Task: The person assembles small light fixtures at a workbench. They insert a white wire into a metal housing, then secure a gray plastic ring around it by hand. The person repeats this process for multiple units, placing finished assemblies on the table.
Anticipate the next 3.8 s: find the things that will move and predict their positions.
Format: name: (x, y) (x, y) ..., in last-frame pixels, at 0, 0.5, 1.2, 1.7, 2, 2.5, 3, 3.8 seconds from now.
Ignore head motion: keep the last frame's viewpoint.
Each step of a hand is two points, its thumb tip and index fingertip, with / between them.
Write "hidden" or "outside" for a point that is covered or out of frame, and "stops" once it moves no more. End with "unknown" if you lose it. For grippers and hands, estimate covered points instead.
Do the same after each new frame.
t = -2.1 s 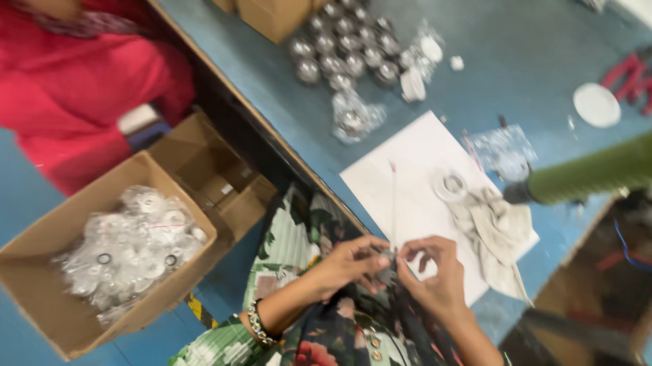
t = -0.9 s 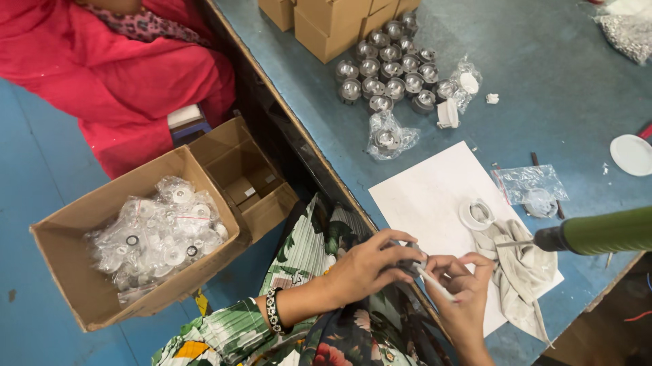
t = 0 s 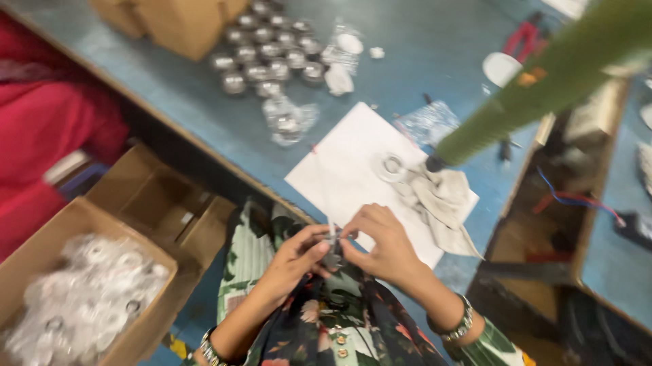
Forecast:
gray metal light housing with white wire: (332, 253) (320, 265) (323, 261) (331, 252) (322, 255) (320, 260) (350, 237) (414, 231)
left hand: (324, 245)/(333, 232) (311, 260)/(319, 246) (318, 267)/(320, 244) (327, 268)/(333, 243) (316, 258)/(316, 233) (312, 263)/(313, 238) (335, 249)/(328, 223) (403, 257)/(414, 230)
right hand: (344, 245)/(347, 236) (339, 259)/(343, 254) (337, 262)/(340, 257) (340, 260)/(342, 256) (339, 261)/(343, 247) (337, 266)/(353, 246) (361, 276)/(370, 258) (430, 266)/(453, 256)

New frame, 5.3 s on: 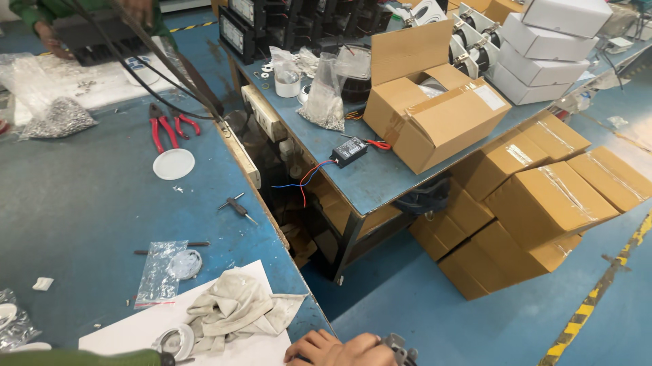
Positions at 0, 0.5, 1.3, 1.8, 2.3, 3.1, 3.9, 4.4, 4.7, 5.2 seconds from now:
gray metal light housing with white wire: (398, 352) (387, 353) (321, 342) outside outside outside outside outside outside outside
left hand: (385, 361)/(377, 349) outside/(371, 361) (328, 360)/(315, 334) (294, 357)/(290, 336) (257, 365)/(253, 344) (230, 356)/(216, 325) outside outside outside/(199, 361) outside
right hand: outside/(298, 362) (303, 351)/(295, 353) outside/(290, 361) outside/(291, 363) outside/(286, 353) (293, 341)/(298, 324) (307, 337)/(308, 320) (313, 329)/(314, 313) stops

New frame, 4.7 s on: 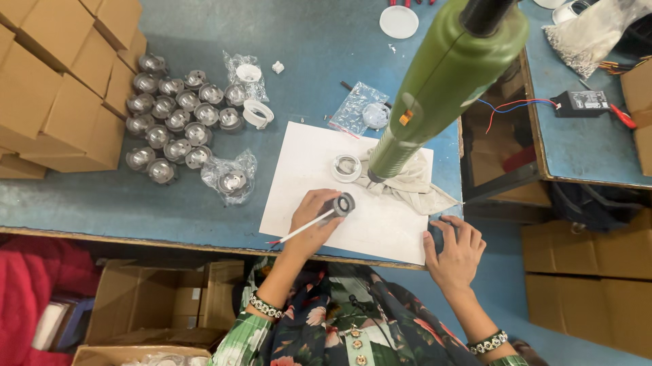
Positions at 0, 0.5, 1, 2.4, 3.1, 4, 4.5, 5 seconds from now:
gray metal light housing with white wire: (342, 204) (339, 210) (375, 232) outside stops
left hand: (342, 220)/(338, 193) (345, 228)/(331, 197) (374, 250)/(367, 219) (340, 226)/(338, 215) (323, 220)/(321, 212) outside outside outside
right hand: (427, 233)/(436, 224) (430, 233)/(438, 223) (425, 232)/(434, 222) (418, 234)/(428, 223) (411, 233)/(419, 223) stops

